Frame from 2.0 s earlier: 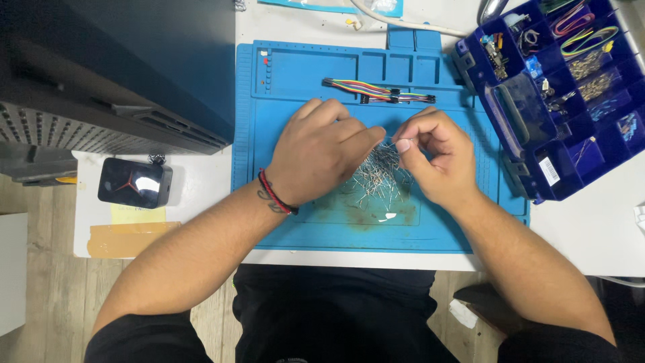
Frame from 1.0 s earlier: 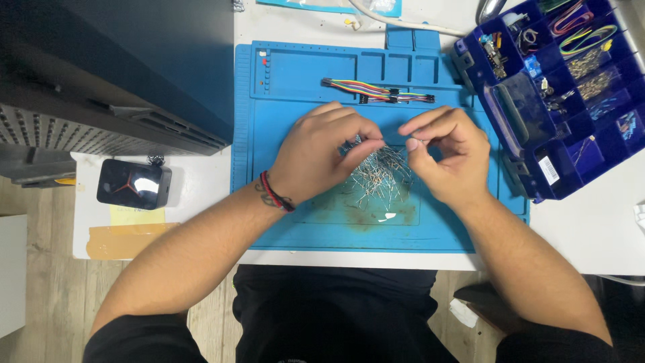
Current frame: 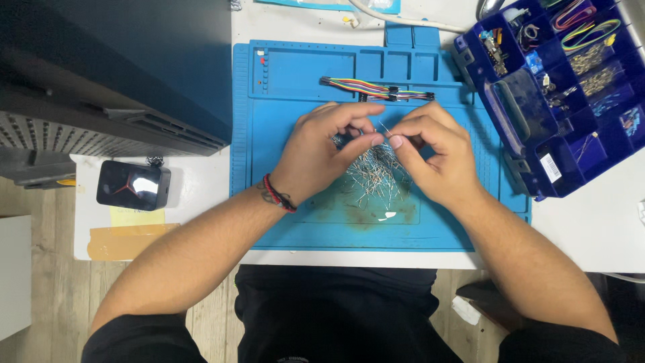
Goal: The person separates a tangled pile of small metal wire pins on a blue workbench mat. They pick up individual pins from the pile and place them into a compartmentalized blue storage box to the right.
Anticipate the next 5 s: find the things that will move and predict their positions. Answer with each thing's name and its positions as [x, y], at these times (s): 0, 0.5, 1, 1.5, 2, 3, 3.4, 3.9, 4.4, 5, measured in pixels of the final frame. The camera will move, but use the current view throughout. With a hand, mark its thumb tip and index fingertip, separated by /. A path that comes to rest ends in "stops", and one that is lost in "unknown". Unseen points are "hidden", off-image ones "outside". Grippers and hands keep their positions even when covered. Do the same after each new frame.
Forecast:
thin metal wire pin: [386, 129] [386, 137] [389, 134] [386, 134] [385, 139] [392, 156] hidden hidden hidden hidden
left hand: [378, 139]/[384, 112] [380, 140]/[382, 131] [378, 133]/[380, 128] [376, 136]/[381, 132] [376, 141]/[381, 137] [390, 162]/[395, 161] [387, 149]/[391, 142] [391, 158]/[385, 152] [392, 161]/[391, 152] [393, 166]/[400, 160]
right hand: [392, 135]/[388, 137] [391, 139]/[385, 141] [395, 135]/[396, 133] [392, 135]/[393, 133] [390, 137]/[395, 132] [391, 157]/[398, 153] [603, 68]/outside outside [488, 113]/[495, 97] [434, 142]/[433, 141]

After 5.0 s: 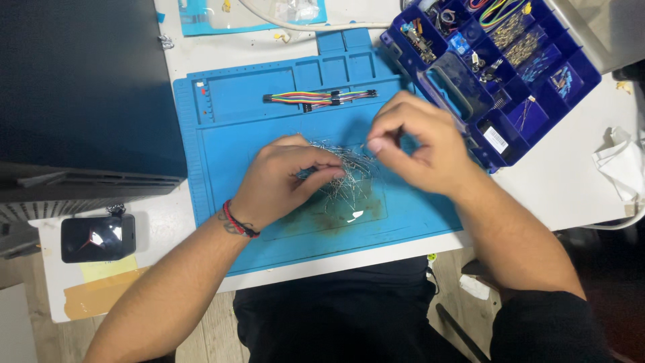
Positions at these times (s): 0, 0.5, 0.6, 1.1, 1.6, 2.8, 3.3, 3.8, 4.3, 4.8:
thin metal wire pin: hidden hidden hidden hidden hidden [335, 149] [340, 154] [336, 158] [342, 161] [344, 159]
left hand: [339, 171]/[344, 164] [341, 174]/[339, 170] [339, 172]/[336, 168] [314, 187]/[332, 157] [327, 171]/[321, 168] [325, 162]/[326, 155] [340, 173]/[334, 154] [334, 164]/[331, 161] [339, 170]/[341, 160] [343, 176]/[339, 160]
right hand: [368, 142]/[368, 141] [572, 28]/[570, 31] [564, 27]/[570, 26] [457, 71]/[456, 56] [337, 188]/[336, 159] [343, 144]/[344, 145] [340, 153]/[342, 149] [339, 154]/[341, 152] [343, 157]/[344, 156] [344, 154]/[349, 156]

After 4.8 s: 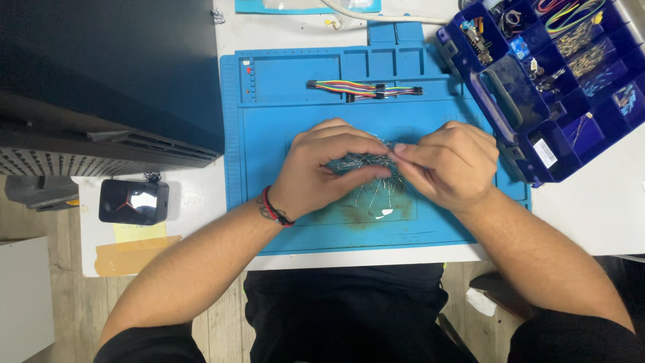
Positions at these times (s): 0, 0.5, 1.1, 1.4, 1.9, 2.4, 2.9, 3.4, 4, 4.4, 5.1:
thin metal wire pin: [391, 152] [386, 151] [382, 154] [388, 155] [387, 152] [386, 156] [387, 155] [388, 155] [392, 153] [641, 20] hidden
left hand: [389, 169]/[389, 152] [378, 154]/[381, 153] [381, 159]/[383, 152] [381, 158]/[390, 154] [377, 155]/[385, 155] [375, 155]/[383, 157] [379, 157]/[388, 154] [382, 159]/[388, 156] [382, 159]/[391, 148] [381, 160]/[380, 154] [317, 140]/[334, 127]
right hand: [391, 147]/[395, 150] [384, 146]/[390, 149] [389, 148]/[393, 151] [390, 152]/[393, 156] [384, 153]/[390, 151] [389, 152]/[394, 154] [389, 150]/[394, 150] [390, 151]/[395, 153] [402, 147]/[400, 151] outside outside

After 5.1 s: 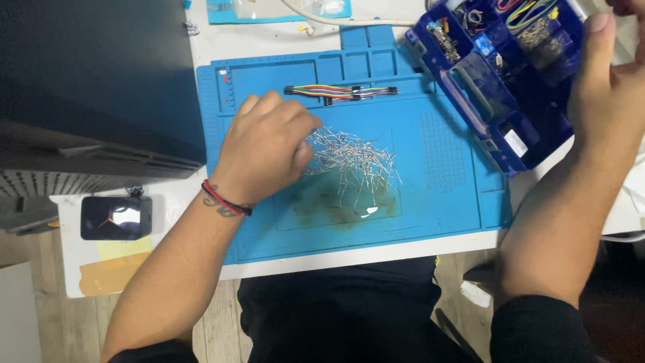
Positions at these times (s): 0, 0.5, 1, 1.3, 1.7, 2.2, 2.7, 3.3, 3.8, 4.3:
thin metal wire pin: hidden hidden hidden hidden [348, 146] [355, 149] [352, 141] [363, 148] stops
tangled pile of metal wire pins: [349, 157] [344, 156] [344, 161] [348, 164] [360, 166] stops
left hand: [298, 143]/[314, 129] [305, 138]/[303, 141] [320, 152]/[308, 156] [327, 154]/[319, 156] [336, 148]/[330, 151] [344, 155]/[350, 138] [342, 145]/[347, 146] [356, 154]/[363, 146] stops
right hand: [604, 20]/[608, 8] [381, 137]/[382, 122] [347, 175]/[347, 148] [345, 178]/[347, 151] [356, 151]/[355, 146] [356, 151]/[359, 150] [355, 162]/[360, 139] [362, 145]/[366, 146] stops

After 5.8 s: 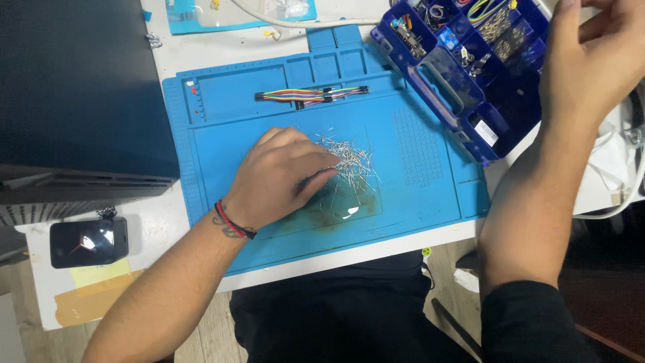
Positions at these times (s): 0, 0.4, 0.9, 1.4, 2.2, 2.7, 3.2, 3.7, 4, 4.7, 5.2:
tangled pile of metal wire pins: [348, 161] [348, 161] [348, 161] [329, 166] [318, 166] [328, 174] [320, 176] stops
left hand: [336, 172]/[338, 164] [326, 173]/[326, 149] [318, 166]/[312, 164] [305, 159]/[304, 157] [309, 193]/[299, 186] [316, 189]/[308, 188] [323, 159]/[320, 148] [308, 152]/[299, 160] [311, 151]/[309, 153] [327, 166]/[329, 164] [324, 174]/[325, 175]
right hand: outside/[579, 9] [438, 76]/[437, 76] [335, 176]/[338, 154] [346, 177]/[349, 163] [338, 171]/[349, 168] [342, 147]/[335, 135] [339, 152]/[328, 135] [342, 149]/[331, 133] [335, 151]/[328, 131] [336, 158]/[339, 158] [336, 159]/[342, 165]

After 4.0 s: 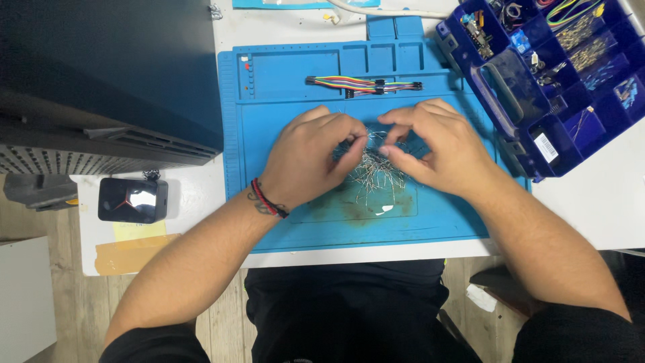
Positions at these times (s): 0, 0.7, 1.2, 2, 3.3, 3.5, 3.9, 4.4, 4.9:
thin metal wire pin: hidden hidden hidden hidden [377, 143] [377, 134] [380, 136] [381, 138] [417, 117]
left hand: [362, 141]/[360, 143] [375, 159]/[379, 156] [371, 167]/[372, 167] [361, 140]/[365, 138] [368, 151]/[368, 150] [365, 146]/[368, 147] [364, 142]/[366, 145] [366, 149]/[370, 148] [362, 144]/[365, 142]
right hand: [385, 144]/[381, 123] [387, 151]/[389, 152] [387, 152]/[391, 159] [388, 156]/[395, 152] [384, 139]/[382, 138] [388, 136]/[387, 135] [392, 135]/[392, 132] [389, 135]/[389, 131] [445, 101]/[439, 105]

